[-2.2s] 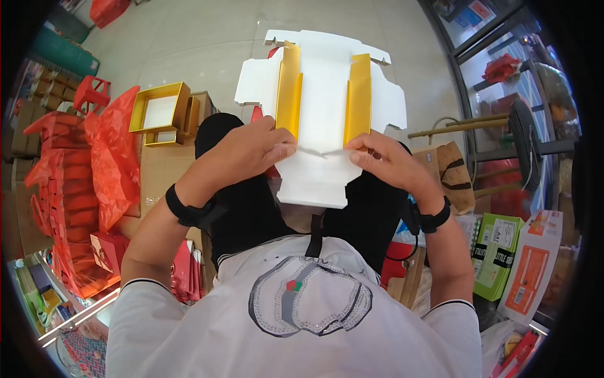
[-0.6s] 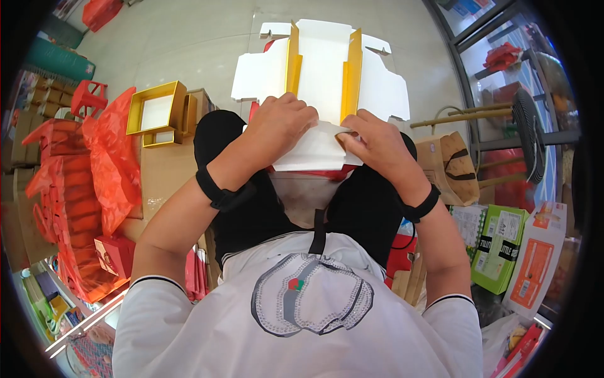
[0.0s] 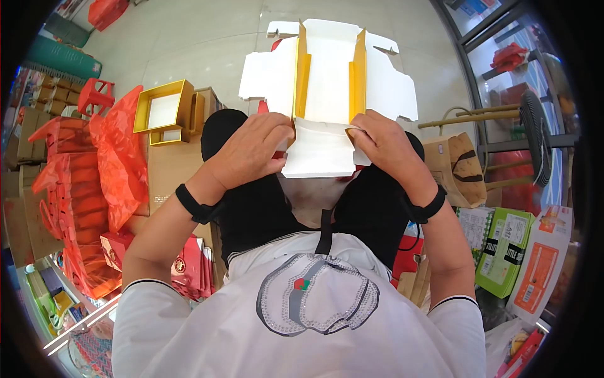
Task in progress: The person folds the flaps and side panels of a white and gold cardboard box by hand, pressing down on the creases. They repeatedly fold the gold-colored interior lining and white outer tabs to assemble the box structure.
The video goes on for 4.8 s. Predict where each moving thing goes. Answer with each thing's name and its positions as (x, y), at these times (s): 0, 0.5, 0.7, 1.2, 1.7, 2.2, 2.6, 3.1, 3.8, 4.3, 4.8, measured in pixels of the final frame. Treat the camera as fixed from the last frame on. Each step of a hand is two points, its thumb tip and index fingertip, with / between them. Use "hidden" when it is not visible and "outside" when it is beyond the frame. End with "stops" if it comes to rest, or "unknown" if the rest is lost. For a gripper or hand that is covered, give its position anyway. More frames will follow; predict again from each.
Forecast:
small gold and white cardboard box: (329, 87) (333, 85) (334, 85) (338, 79) (336, 81) (333, 81) (319, 82) (318, 100) (321, 85) stops
left hand: (278, 155)/(290, 136) (289, 128)/(313, 112) (289, 127)/(313, 114) (307, 120)/(313, 100) (308, 129)/(312, 117) (306, 130)/(308, 122) (337, 135)/(335, 109) (267, 108)/(288, 91) (297, 105)/(289, 104) (309, 104)/(297, 104) (306, 114)/(298, 110)
right hand: (353, 131)/(356, 132) (354, 131)/(355, 129) (355, 142)/(354, 131) (352, 125)/(355, 124) (347, 138)/(357, 118) (346, 137)/(357, 131) (308, 176)/(307, 145) (392, 119)/(377, 92) (351, 119)/(354, 119) (347, 117)/(352, 117) (345, 116)/(351, 117)

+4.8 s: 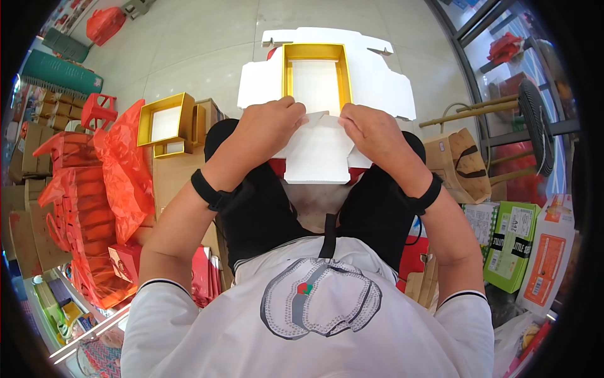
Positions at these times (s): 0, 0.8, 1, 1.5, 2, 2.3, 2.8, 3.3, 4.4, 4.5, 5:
small gold and white cardboard box: (316, 88) (316, 87) (317, 87) (318, 87) (318, 84) (320, 84) (327, 88) (328, 84) (304, 87) (281, 87) (129, 172)
left hand: (303, 121)/(295, 117) (302, 125)/(306, 115) (304, 123)/(304, 118) (270, 144)/(275, 121) (274, 143)/(289, 128) (285, 134)/(311, 115) (291, 135)/(312, 121) (303, 121)/(303, 98) (296, 137)/(293, 129) (281, 144)/(274, 138) (157, 184)/(155, 193)
right hand: (342, 120)/(348, 121) (346, 124)/(345, 120) (352, 135)/(345, 123) (344, 126)/(348, 124) (344, 124)/(348, 123) (348, 126)/(348, 123) (349, 140)/(348, 132) (343, 125)/(355, 102) (343, 133)/(346, 123) (333, 130)/(329, 119) (294, 132)/(277, 102)

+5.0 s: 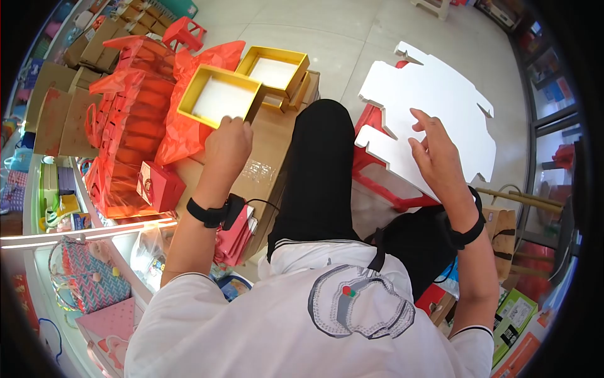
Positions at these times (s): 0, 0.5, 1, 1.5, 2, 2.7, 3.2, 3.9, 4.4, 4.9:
small gold and white cardboard box: (221, 97) (248, 133) (343, 118) stops
white and gold cardboard box blank: (427, 113) (427, 113) (427, 113) (439, 128) (444, 123) (440, 119) stops
left hand: (246, 123)/(238, 131) (267, 150)/(262, 160) (313, 125)/(309, 111) (399, 179)/(421, 150) (413, 153)/(416, 145) (419, 131)/(413, 124) (417, 131)/(410, 123) (425, 146)/(413, 128) (424, 143)/(430, 127) (422, 157)/(430, 145)
right hand: (413, 144)/(413, 112) (427, 159)/(426, 139) (450, 168)/(453, 160) (440, 205)/(458, 178) (456, 184)/(459, 177) (457, 163)/(459, 159) (455, 161)/(457, 154) (455, 163)/(454, 155) (453, 162)/(454, 151) (443, 168)/(450, 153)

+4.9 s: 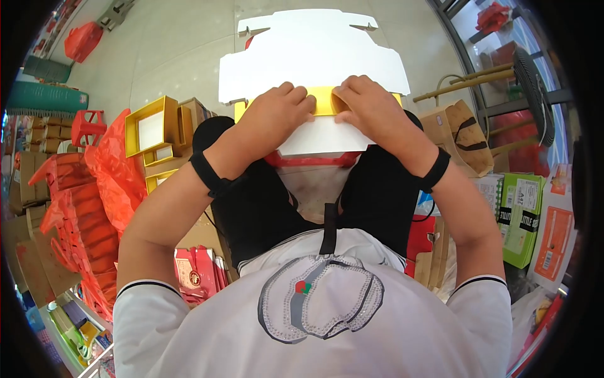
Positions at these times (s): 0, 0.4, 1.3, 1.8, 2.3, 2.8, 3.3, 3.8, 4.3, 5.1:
white and gold cardboard box blank: (314, 64) (313, 59) (315, 62) (321, 53) (324, 50) (322, 76) (304, 70) (308, 59) (309, 60) (306, 49)
left hand: (308, 121)/(311, 104) (291, 102)/(302, 89) (302, 116)/(301, 88) (313, 84)/(314, 60) (283, 70)/(300, 65) (264, 62)/(275, 57) (281, 139)/(284, 122) (289, 98)/(274, 104) (290, 96)/(283, 85) (281, 94)/(287, 69)
right hand: (340, 116)/(338, 97) (349, 94)/(339, 86) (334, 114)/(334, 87) (369, 111)/(370, 85) (409, 88)/(407, 63) (343, 137)/(330, 126) (339, 125)/(334, 117) (337, 95)/(347, 95) (335, 98)/(337, 86) (336, 83)/(329, 72)

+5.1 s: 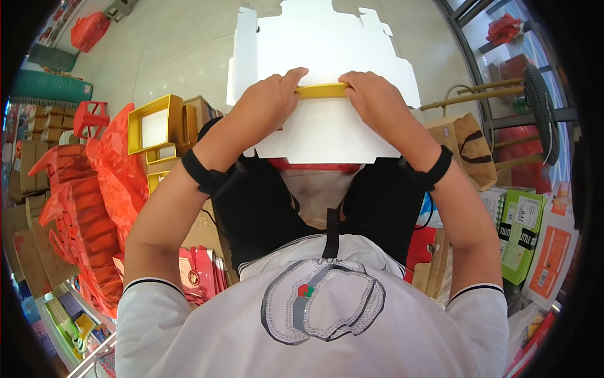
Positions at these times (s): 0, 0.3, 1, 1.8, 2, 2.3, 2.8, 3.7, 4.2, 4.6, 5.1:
white and gold cardboard box blank: (319, 55) (320, 52) (322, 55) (335, 57) (336, 75) (329, 87) (322, 74) (325, 63) stops
left hand: (291, 101)/(298, 74) (291, 84)/(298, 62) (291, 121)/(284, 96) (275, 80)/(292, 80) (259, 68)/(271, 68) (298, 99)/(314, 87) (288, 137)/(292, 123) (296, 98)/(285, 96) (296, 100)/(286, 95) (297, 108)/(301, 87) (302, 121)/(308, 94)
right hand: (348, 93)/(342, 80) (351, 84)/(347, 71) (355, 120)/(357, 92) (411, 105)/(400, 82) (379, 135)/(373, 125) (335, 152)/(334, 142) (349, 140)/(345, 125) (353, 97)/(366, 94) (351, 99)/(361, 94) (355, 102)/(362, 91) (353, 116)/(350, 101)

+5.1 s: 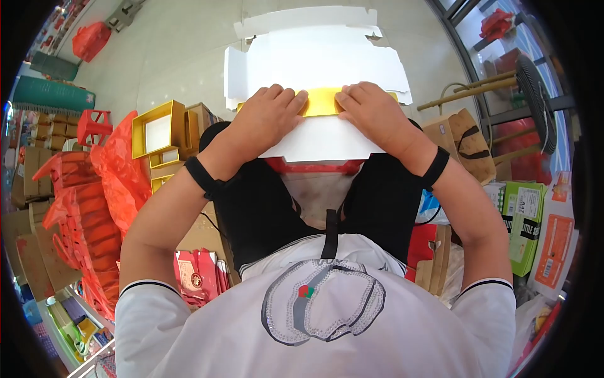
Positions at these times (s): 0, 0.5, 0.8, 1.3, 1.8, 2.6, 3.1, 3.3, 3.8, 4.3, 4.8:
white and gold cardboard box blank: (316, 64) (318, 62) (318, 59) (317, 63) (318, 59) (318, 88) (306, 84) (308, 71) (309, 68) stops
left hand: (297, 121)/(302, 95) (288, 105)/(298, 90) (286, 90)/(297, 70) (292, 121)/(292, 95) (307, 93)/(314, 75) (254, 68)/(269, 63) (284, 155)/(290, 134) (290, 124)/(282, 117) (290, 107)/(272, 113) (289, 114)/(279, 106) (294, 128)/(302, 104)
right hand: (346, 114)/(342, 100) (354, 100)/(347, 93) (350, 83)/(343, 75) (345, 120)/(345, 94) (364, 117)/(366, 89) (364, 138)/(353, 127) (356, 141)/(345, 133) (337, 125)/(340, 114) (332, 110)/(343, 103) (331, 114)/(341, 100) (333, 127)/(331, 105)

